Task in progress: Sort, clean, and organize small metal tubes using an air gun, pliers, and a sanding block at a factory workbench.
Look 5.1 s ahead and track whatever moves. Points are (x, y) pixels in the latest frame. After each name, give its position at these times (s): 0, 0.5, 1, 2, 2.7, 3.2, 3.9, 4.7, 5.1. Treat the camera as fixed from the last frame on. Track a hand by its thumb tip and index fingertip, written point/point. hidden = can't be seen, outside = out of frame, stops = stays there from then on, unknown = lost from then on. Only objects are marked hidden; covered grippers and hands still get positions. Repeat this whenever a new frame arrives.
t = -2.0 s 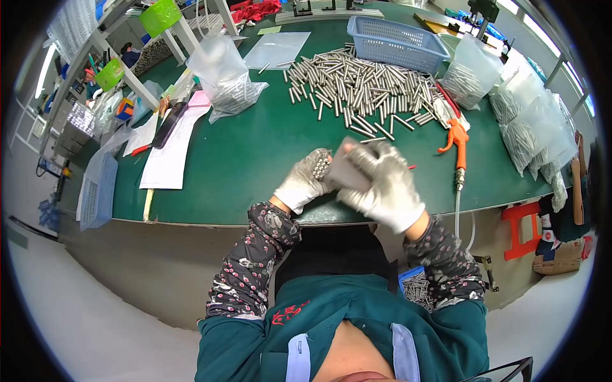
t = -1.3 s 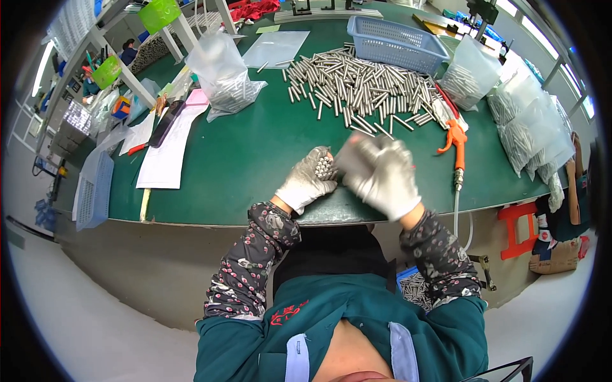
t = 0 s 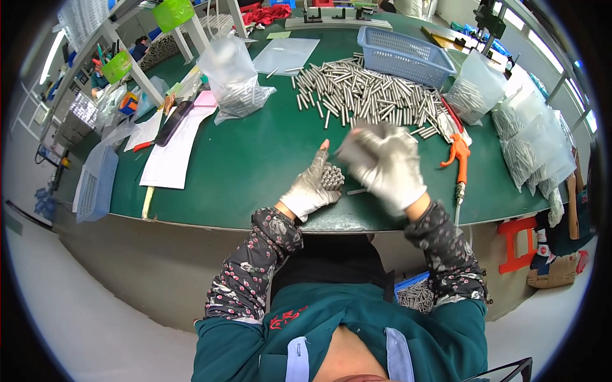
bundle of small metal tubes: (332, 178) (332, 178) (331, 179) (324, 177) (334, 178) (321, 178) (320, 175) (315, 179) (312, 176)
gray sanding block: (360, 148) (355, 154) (355, 161) (347, 178) (382, 139) (359, 164) (365, 137) (348, 171) (355, 160)
left hand: (338, 196)/(325, 138) (343, 200)/(325, 136) (337, 196)/(319, 138) (334, 190)/(321, 138) (336, 195)/(325, 136) (333, 198)/(330, 153) (332, 195)/(322, 143) (330, 196)/(327, 163) (327, 195)/(324, 162)
right hand: (353, 167)/(354, 142) (351, 174)/(351, 150) (357, 171)/(360, 150) (351, 193)/(350, 164) (371, 158)/(376, 133) (354, 185)/(357, 154) (346, 155)/(348, 134) (344, 192)/(344, 161) (347, 179)/(351, 148)

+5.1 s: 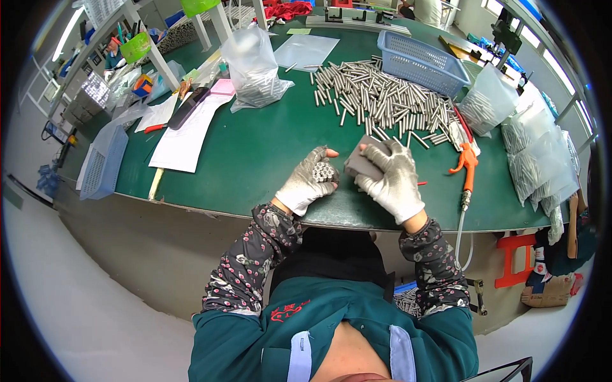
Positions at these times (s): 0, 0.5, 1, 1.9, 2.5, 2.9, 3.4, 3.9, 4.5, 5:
gray sanding block: (367, 159) (353, 161) (345, 166) (353, 167) (363, 168) (368, 169) (370, 141) (374, 135) (367, 148) (362, 155)
left hand: (337, 192)/(336, 159) (338, 190)/(330, 142) (337, 189)/(327, 141) (335, 191)/(331, 144) (339, 191)/(335, 144) (336, 191)/(336, 162) stops
right hand: (358, 177)/(364, 148) (354, 171)/(363, 146) (349, 170)/(353, 153) (349, 167)/(347, 160) (335, 168)/(339, 167) (364, 187)/(373, 150) (365, 174)/(355, 135) (370, 166)/(362, 133) (365, 176)/(352, 151) (369, 177)/(357, 153)

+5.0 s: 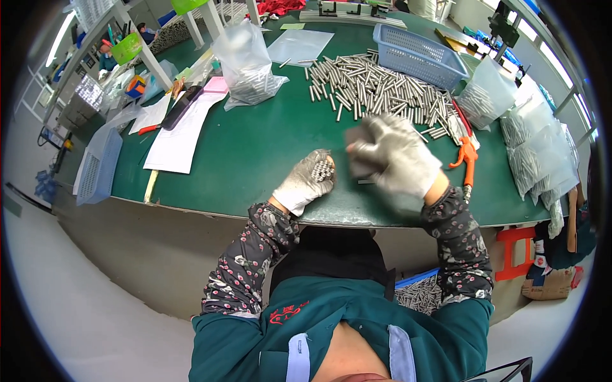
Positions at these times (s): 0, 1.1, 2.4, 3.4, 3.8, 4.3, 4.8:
gray sanding block: (362, 151) (347, 170) (352, 145) (337, 164) (356, 139) (356, 137) (339, 147)
left hand: (339, 186)/(337, 160) (335, 186)/(332, 155) (341, 189)/(328, 140) (337, 198)/(324, 137) (336, 197)/(323, 140) (337, 196)/(324, 144) (335, 190)/(324, 138)
right hand: (370, 174)/(357, 149) (342, 194)/(352, 153) (341, 174)/(343, 138) (332, 189)/(333, 157) (344, 162)/(351, 135) (344, 161)/(348, 131) (332, 168)/(335, 136)

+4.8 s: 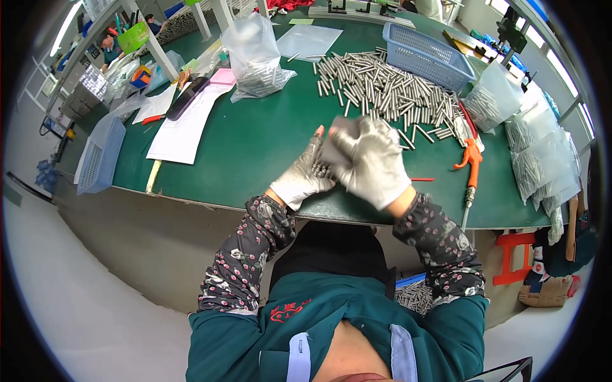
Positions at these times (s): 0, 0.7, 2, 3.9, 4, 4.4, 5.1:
bundle of small metal tubes: (320, 170) (321, 169) (328, 165) (324, 268) stops
gray sanding block: (341, 143) (363, 134) (378, 147) (372, 159) stops
orange air gun: (471, 156) (471, 156) (471, 156) (398, 273) (398, 272) (395, 267) (395, 260)
left hand: (336, 186)/(326, 133) (334, 192)/(324, 134) (336, 189)/(326, 130) (324, 279)/(332, 257) (324, 279)/(333, 258) (326, 280)/(334, 259) (324, 280)/(330, 264)
right hand: (335, 163)/(338, 131) (354, 155)/(360, 126) (372, 161)/(381, 133) (405, 290)/(405, 280) (404, 290)/(405, 279) (403, 284)/(406, 275) (402, 283)/(406, 273)

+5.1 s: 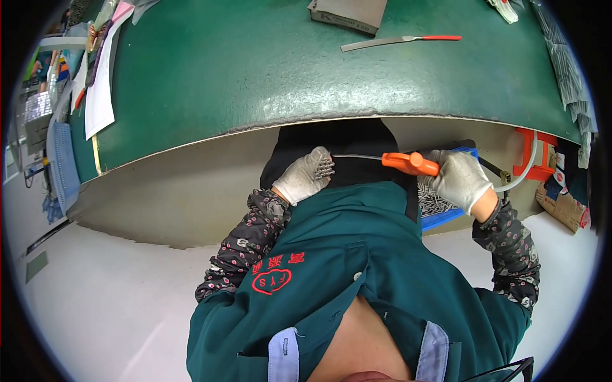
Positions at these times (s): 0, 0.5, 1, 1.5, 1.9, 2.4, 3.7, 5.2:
bundle of small metal tubes: (323, 167) (323, 168) (324, 166) (323, 167) (323, 167) (323, 167) (308, 153) (287, 62)
orange air gun: (411, 164) (411, 169) (405, 175) (405, 168) (412, 166) (416, 166) (489, 31) (490, 9)
left hand: (325, 182)/(328, 161) (326, 181)/(328, 158) (329, 182)/(328, 155) (329, 182)/(330, 157) (326, 181)/(329, 156) (328, 181)/(326, 153) (321, 172)/(320, 148) (326, 94)/(266, 3)
right hand: (422, 187)/(425, 172) (423, 188)/(427, 173) (418, 190)/(425, 178) (419, 184)/(424, 170) (424, 184)/(426, 170) (427, 187)/(430, 173) (498, 55)/(496, 45) (306, 72)/(300, 46)

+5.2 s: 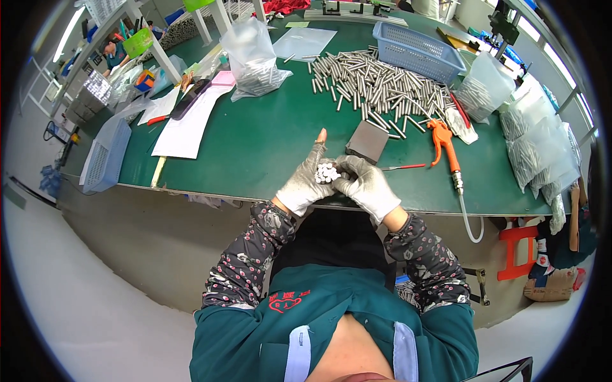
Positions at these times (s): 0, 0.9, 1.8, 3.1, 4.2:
gray sanding block: (367, 141) (367, 141) (354, 160) (377, 153) (377, 153)
left hand: (345, 195)/(322, 132) (344, 189)/(323, 130) (338, 180)/(330, 136) (341, 192)/(322, 134) (339, 186)/(337, 169)
right hand: (335, 182)/(334, 165) (341, 182)/(332, 158) (350, 180)/(355, 142) (326, 182)/(322, 159) (393, 159)/(394, 155)

